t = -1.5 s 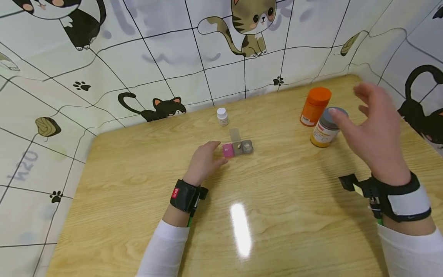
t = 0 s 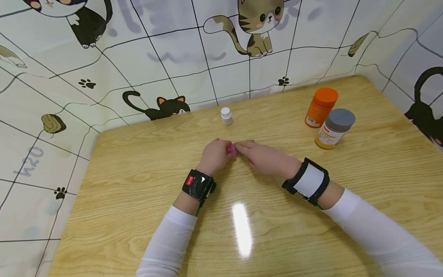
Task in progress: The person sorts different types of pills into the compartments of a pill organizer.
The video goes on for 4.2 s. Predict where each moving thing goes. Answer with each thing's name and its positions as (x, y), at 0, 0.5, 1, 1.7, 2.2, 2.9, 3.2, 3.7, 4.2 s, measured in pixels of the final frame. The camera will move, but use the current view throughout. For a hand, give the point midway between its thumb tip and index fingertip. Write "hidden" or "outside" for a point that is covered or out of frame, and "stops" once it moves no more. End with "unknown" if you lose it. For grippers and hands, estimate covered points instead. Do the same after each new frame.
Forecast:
pink and gray pill organizer: (240, 147) (241, 148) (240, 148) (234, 149) (230, 151) (228, 148) (232, 149) (240, 147) (240, 148)
right hand: (244, 152) (244, 160) (246, 161) (238, 154) (233, 154) (234, 150) (233, 148) (233, 136) (231, 131)

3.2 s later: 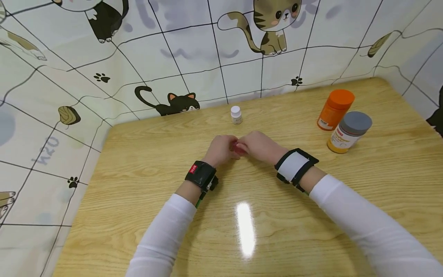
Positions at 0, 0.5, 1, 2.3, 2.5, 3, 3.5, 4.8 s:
pink and gray pill organizer: (241, 148) (249, 147) stops
small white pill bottle: (237, 117) (237, 117) (237, 117) (237, 117) (232, 108) (251, 164) (255, 175) (255, 175)
small white bottle cap: (235, 110) (235, 110) (235, 110) (236, 110) (228, 101) (251, 157) (256, 169) (256, 170)
left hand: (242, 150) (240, 147) (240, 146) (241, 115) (237, 110) (257, 161) (262, 175) (262, 176)
right hand: (242, 147) (243, 135) (241, 130) (270, 164) (270, 165) (263, 162) (258, 173) (256, 174)

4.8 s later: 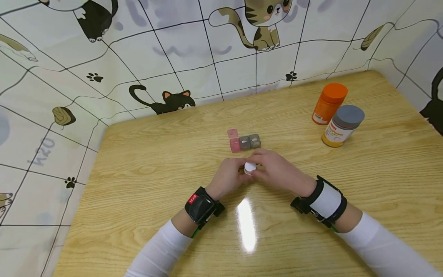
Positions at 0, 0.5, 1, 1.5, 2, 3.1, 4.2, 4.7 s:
small white bottle cap: (251, 166) (251, 166) (251, 166) (251, 166) (251, 165) (317, 157) (336, 168) (336, 169)
right hand: (251, 170) (253, 171) (253, 167) (252, 167) (252, 167) (316, 156) (337, 168) (266, 169)

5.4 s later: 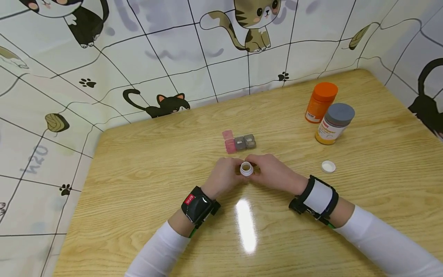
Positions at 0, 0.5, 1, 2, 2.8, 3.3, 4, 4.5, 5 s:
pink and gray pill organizer: (240, 143) (240, 143) (240, 143) (237, 142) (231, 146) (233, 145) (234, 144) (238, 141) (238, 141)
small white pill bottle: (246, 169) (247, 169) (246, 169) (247, 143) (230, 142) (232, 141) (234, 140) (280, 137) (338, 143)
left hand: (250, 172) (226, 146) (230, 143) (231, 143) (231, 144) (231, 141) (231, 144) stops
right hand: (247, 173) (248, 172) (247, 172) (251, 146) (232, 140) (228, 143) (238, 140) (282, 137) (342, 142)

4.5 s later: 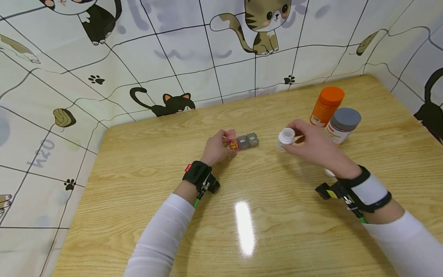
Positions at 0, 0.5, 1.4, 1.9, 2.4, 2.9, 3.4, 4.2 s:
small white pill bottle: (286, 139) (344, 148) (287, 184) (279, 189) (275, 188) (271, 183) (270, 181) (269, 181)
small white bottle cap: (330, 172) (330, 172) (330, 172) (330, 172) (330, 172) (333, 170) (332, 166) (272, 176)
left hand: (235, 145) (236, 146) (230, 141) (271, 177) (280, 190) (277, 185) stops
right hand: (288, 139) (348, 147) (291, 184) (281, 191) (279, 191) (335, 170) (334, 170) (276, 179)

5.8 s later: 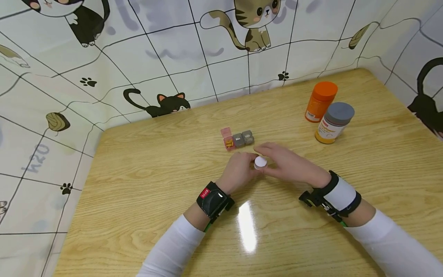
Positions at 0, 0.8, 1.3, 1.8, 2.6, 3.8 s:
small white pill bottle: (260, 166) (259, 165) (259, 164) (258, 163) (259, 163) (342, 159)
small white bottle cap: (260, 161) (260, 159) (260, 159) (258, 157) (260, 157) (348, 152)
left hand: (266, 168) (265, 167) (265, 165) (265, 165) (263, 166) (231, 153)
right hand: (260, 160) (260, 157) (259, 158) (259, 161) (263, 161) (344, 150)

